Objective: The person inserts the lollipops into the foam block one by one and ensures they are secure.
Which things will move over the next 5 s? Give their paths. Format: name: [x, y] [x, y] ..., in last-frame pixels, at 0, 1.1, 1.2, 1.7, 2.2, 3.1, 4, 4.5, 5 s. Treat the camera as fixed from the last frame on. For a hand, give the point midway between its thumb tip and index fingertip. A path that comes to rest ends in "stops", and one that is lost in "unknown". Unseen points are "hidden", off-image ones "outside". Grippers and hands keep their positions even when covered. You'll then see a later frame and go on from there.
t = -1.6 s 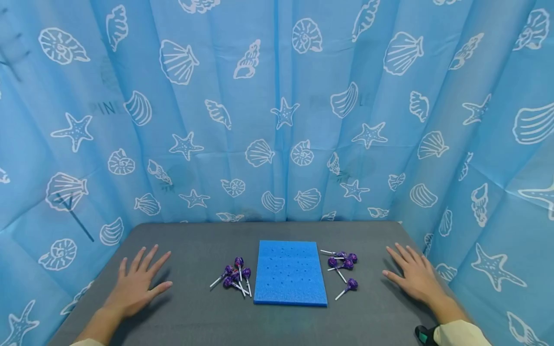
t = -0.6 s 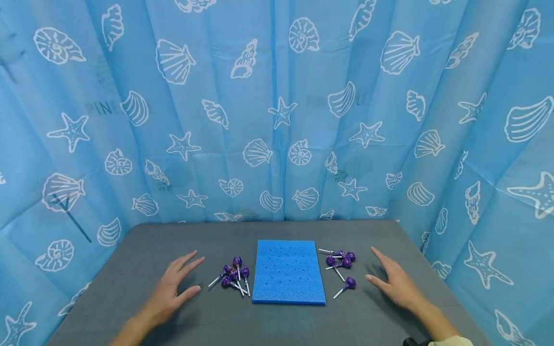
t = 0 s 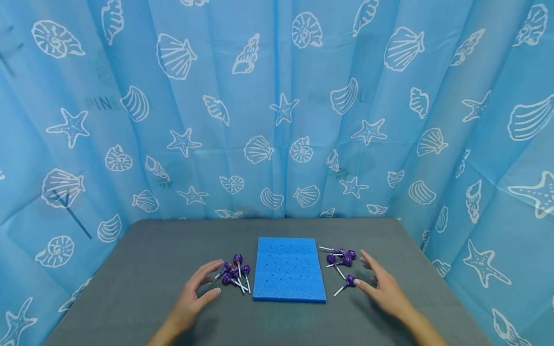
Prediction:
purple lollipop with white stick: [347, 283] [347, 284] [347, 284] [346, 283] [346, 271] [329, 238] [313, 234] [309, 234] [307, 234]
left hand: [227, 273] [260, 283] [261, 283] [263, 286] stops
right hand: [362, 265] [356, 275] [356, 276] [355, 277] [355, 266] [336, 235] [321, 231] [316, 231] [312, 231]

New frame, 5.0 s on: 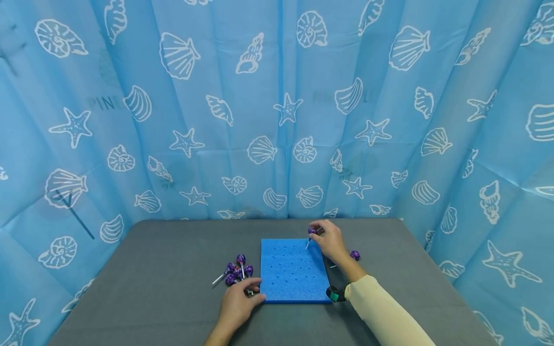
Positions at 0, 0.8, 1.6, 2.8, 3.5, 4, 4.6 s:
right hand: [315, 231] [314, 231] [319, 231] [345, 246] [337, 251] stops

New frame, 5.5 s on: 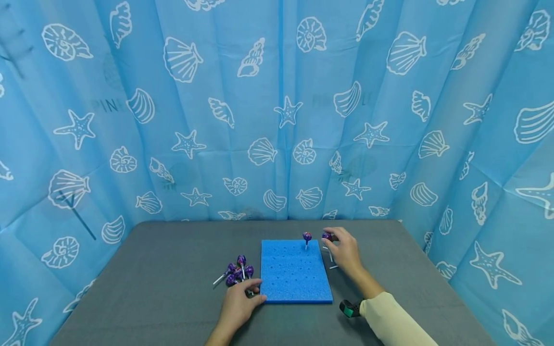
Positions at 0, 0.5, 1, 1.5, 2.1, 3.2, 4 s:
purple lollipop with white stick: [327, 240] [321, 239] [316, 240] [314, 242] stops
left hand: [270, 291] [270, 290] [269, 290] [270, 291] [268, 288] [271, 280] [270, 284]
right hand: [329, 236] [323, 235] [321, 237] [319, 238] stops

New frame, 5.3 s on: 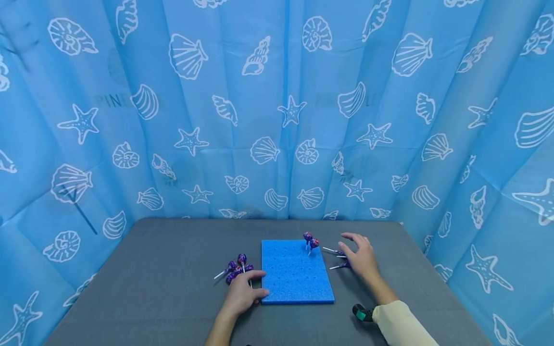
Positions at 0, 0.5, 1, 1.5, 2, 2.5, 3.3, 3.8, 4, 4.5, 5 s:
purple lollipop with white stick: [338, 253] [338, 253] [338, 253] [339, 254] [341, 246] [338, 236] [329, 221] [318, 221] [314, 222] [305, 227] [302, 233]
right hand: [346, 240] [352, 243] [353, 248] [349, 250] [350, 244] [347, 235] [338, 219] [325, 220] [321, 221] [313, 224] [308, 229]

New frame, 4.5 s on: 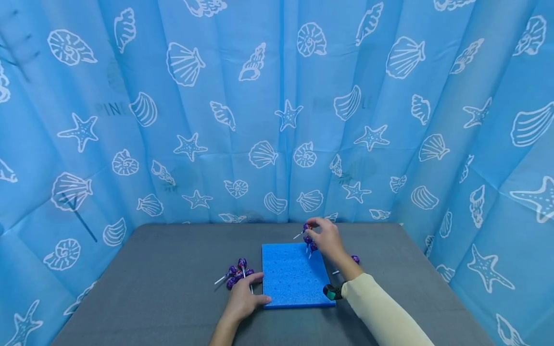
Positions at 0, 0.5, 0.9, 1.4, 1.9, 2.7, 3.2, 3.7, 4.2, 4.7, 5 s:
purple lollipop with white stick: [304, 230] [301, 236] [299, 236] stops
right hand: [312, 227] [307, 232] [304, 233] [301, 235] [300, 235] [302, 234] [306, 233] [320, 236] [335, 246] [351, 255] [357, 256]

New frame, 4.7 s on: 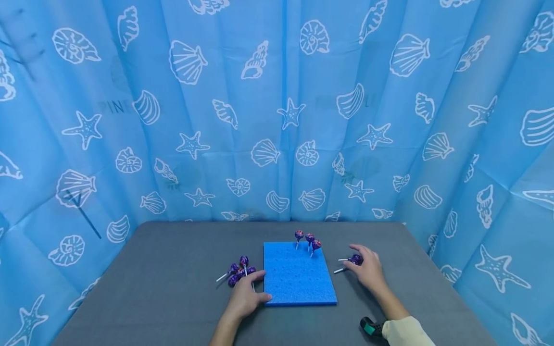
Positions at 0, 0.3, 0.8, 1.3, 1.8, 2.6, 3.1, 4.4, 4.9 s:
purple lollipop with white stick: [355, 259] [355, 259] [354, 258] [354, 258] [353, 258] [353, 247] [338, 249] [324, 252] [319, 251]
right hand: [353, 254] [359, 255] [363, 254] [364, 254] [364, 255] [364, 244] [350, 244] [331, 246] [326, 247]

